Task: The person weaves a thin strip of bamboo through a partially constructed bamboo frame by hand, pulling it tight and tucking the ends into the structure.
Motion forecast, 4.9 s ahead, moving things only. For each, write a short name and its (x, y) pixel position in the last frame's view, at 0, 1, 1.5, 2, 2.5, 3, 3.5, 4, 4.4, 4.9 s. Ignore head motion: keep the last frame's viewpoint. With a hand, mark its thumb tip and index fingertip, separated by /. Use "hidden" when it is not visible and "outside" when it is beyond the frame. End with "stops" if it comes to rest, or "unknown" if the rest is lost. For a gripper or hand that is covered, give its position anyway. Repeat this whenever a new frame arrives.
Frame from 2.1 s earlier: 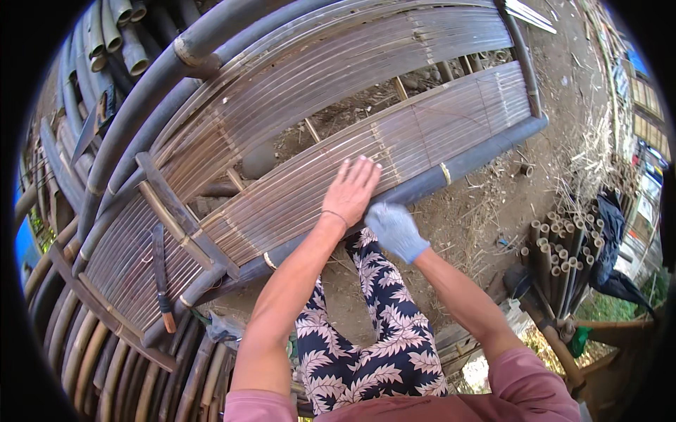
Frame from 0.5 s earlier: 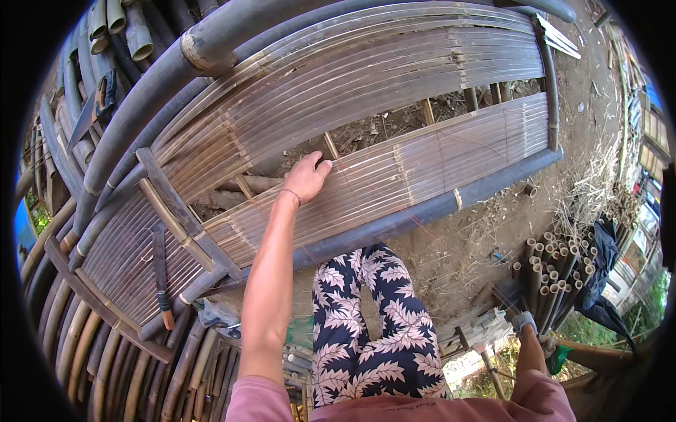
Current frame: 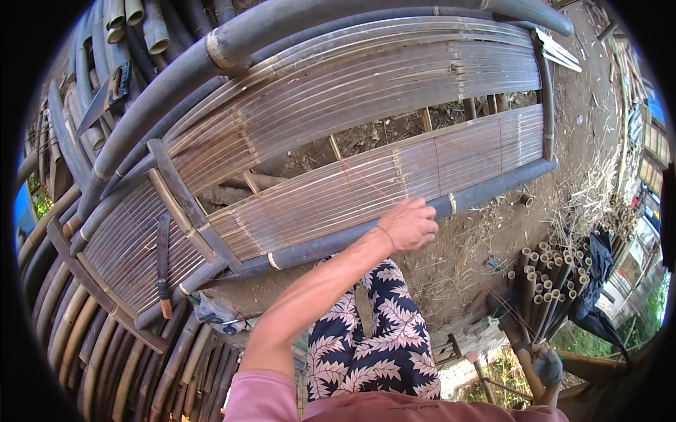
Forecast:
thin reddish binding cord: (454, 248) (413, 213) (359, 166) (357, 168) (358, 169) (394, 157) (381, 196) hidden hidden hidden
thin reddish binding cord: (437, 167) (437, 167) (437, 167) (437, 167) (437, 167) (437, 167) (461, 158) (479, 152) (497, 192) (414, 126)
left hand: (432, 241)/(434, 230) (407, 255)/(407, 240) (343, 164)/(341, 169) (339, 165)/(337, 157) (343, 166)/(341, 163) (344, 169)/(343, 166) (338, 171)/(334, 163) (429, 156)/(435, 130) (461, 169)/(462, 161) (395, 133)/(390, 131)
right hand: (553, 350)/(547, 349) (421, 185)/(438, 171) (366, 184)/(374, 186) (359, 175)/(370, 172) (365, 186)/(370, 186) (426, 175)/(426, 176) (426, 222)/(426, 224) (498, 191)/(517, 178) (537, 213)/(532, 211) (430, 123)/(430, 125)

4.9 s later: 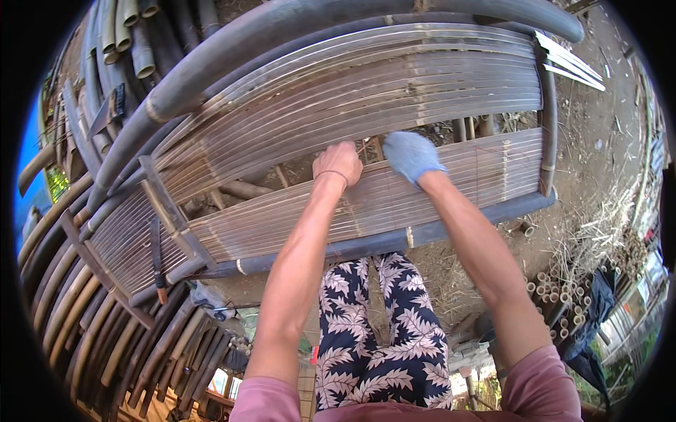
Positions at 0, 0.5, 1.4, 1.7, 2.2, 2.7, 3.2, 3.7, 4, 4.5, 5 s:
thin reddish binding cord: (372, 153) (389, 167) (414, 182) (400, 169) (423, 180) (417, 205) hidden hidden hidden hidden hidden
thin reddish binding cord: hidden hidden hidden hidden hidden hidden (489, 179) (540, 160) (450, 136) (464, 139) (504, 225)
left hand: (355, 159)/(353, 155) (381, 176)/(379, 174) (382, 167)/(376, 164) (381, 167)/(376, 159) (386, 168)/(381, 165) (383, 170)/(378, 166) (453, 185)/(460, 151) (451, 143)/(449, 128) (435, 137)/(436, 128) (461, 140)/(456, 142) (456, 147)/(446, 145)
right hand: (399, 148)/(399, 149) (395, 183)/(394, 169) (429, 202)/(446, 182) (401, 187)/(406, 187) (451, 202)/(452, 198) (455, 242)/(457, 233) (529, 194)/(537, 189) (600, 176)/(597, 175) (468, 132)/(464, 132) (477, 140)/(475, 132) (553, 305)/(552, 307)

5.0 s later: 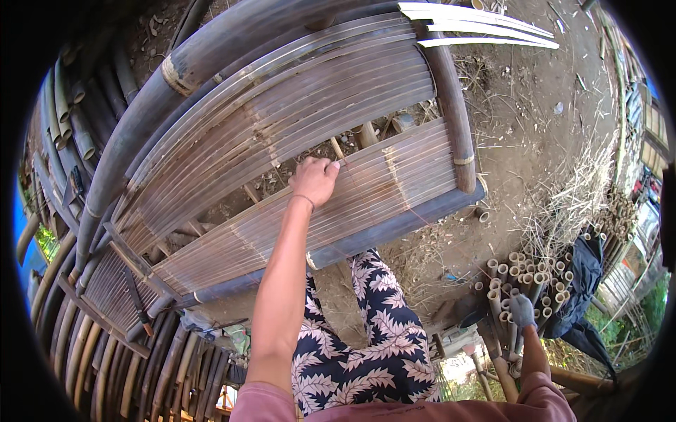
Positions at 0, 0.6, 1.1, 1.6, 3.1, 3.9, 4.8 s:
long thin bamboo slat: hidden hidden hidden hidden hidden (236, 211) (260, 199)
thin reddish binding cord: (423, 227) (346, 167) (366, 142) (370, 187) (359, 152) (361, 182) (401, 237)
left hand: (332, 166)/(327, 164) (336, 169)/(329, 162) (339, 168)/(335, 166) (334, 172)/(332, 170) (319, 146)/(310, 146) (291, 169)/(281, 160) (330, 174)/(303, 154)
right hand: (508, 297)/(509, 298) (358, 177)/(361, 175) (394, 153)/(396, 158) (390, 218)/(396, 217) (393, 117)/(394, 118) (399, 104)/(398, 95) (473, 271)/(471, 264)

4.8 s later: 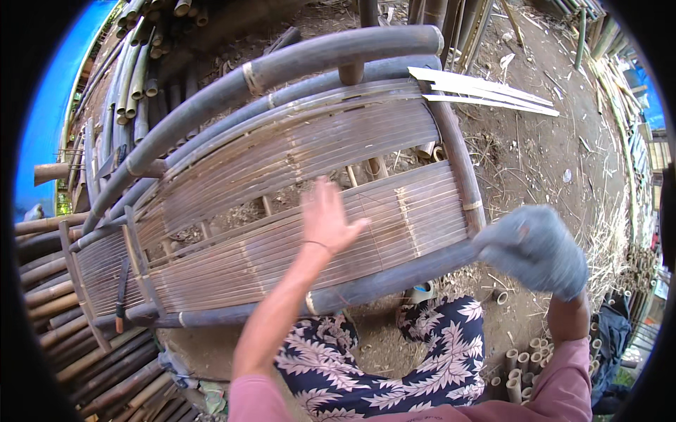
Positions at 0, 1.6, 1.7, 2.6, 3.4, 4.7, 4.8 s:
long thin bamboo slat: (287, 212) (297, 220) (294, 228) (295, 230) (305, 228) stops
thin reddish binding cord: hidden hidden hidden hidden (442, 210) (296, 214) (288, 213)
thin reddish binding cord: (412, 224) (446, 277) (444, 286) (381, 169) (372, 217) stops
left hand: (355, 206)/(334, 181) (359, 195)/(357, 193) (356, 204)/(351, 206) (357, 205)/(357, 207) (354, 197)/(354, 190) (289, 214)/(291, 215) (284, 217)/(283, 221)
right hand: (489, 248)/(486, 241) (537, 367)/(540, 368) (537, 367)/(540, 366) (405, 144)/(397, 156) (533, 231)/(531, 233) (301, 212)/(307, 213) (300, 214)/(304, 214)

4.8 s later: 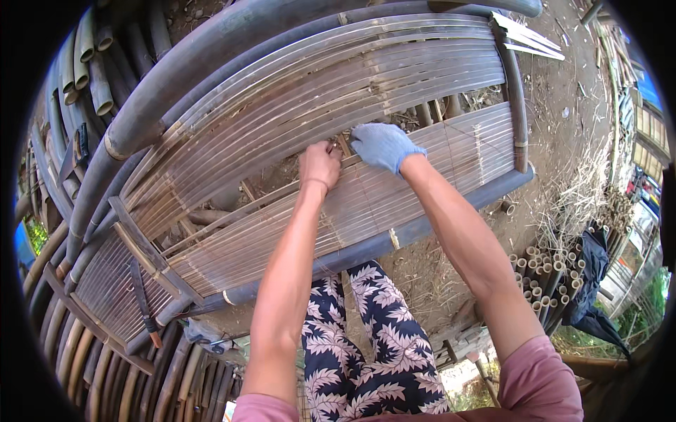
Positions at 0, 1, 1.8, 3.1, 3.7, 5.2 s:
thin reddish binding cord: hidden hidden hidden (298, 218) (258, 191) (260, 220)
thin reddish binding cord: (344, 146) (377, 170) (388, 169) (364, 194) stops
left hand: (338, 150)/(332, 154) (350, 164)/(344, 166) (350, 166)/(346, 164) (254, 211)/(256, 196) (265, 183)/(269, 178) (271, 203)/(271, 195)
right hand: (359, 145)/(359, 143) (382, 178)/(393, 160) (423, 184)/(427, 185) (400, 216)/(396, 210) (278, 183)/(284, 180) (287, 226)/(294, 225)

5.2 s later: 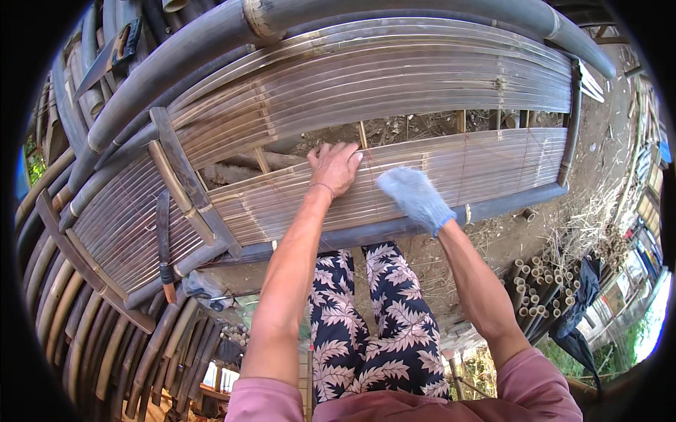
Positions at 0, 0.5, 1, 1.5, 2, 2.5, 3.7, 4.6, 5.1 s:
thin reddish binding cord: (372, 167) (435, 209) (402, 193) (393, 182) (386, 195) (361, 193) stops
thin reddish binding cord: hidden hidden hidden hidden hidden (273, 205) (293, 154) (312, 203) (320, 229)
left hand: (362, 155)/(359, 147) (371, 152)/(371, 147) (360, 155)/(357, 147) (360, 156)/(357, 148) (360, 156)/(356, 154) (363, 154)/(360, 147) (276, 155)/(279, 146) (269, 190)/(270, 195) (260, 168)/(262, 161)
right hand: (388, 180)/(389, 182) (491, 252)/(486, 254) (416, 218)/(463, 200) (419, 210)/(413, 200) (408, 226)/(412, 224) (509, 206)/(504, 206) (294, 148)/(300, 150) (338, 237)/(356, 208) (392, 298)/(396, 296)

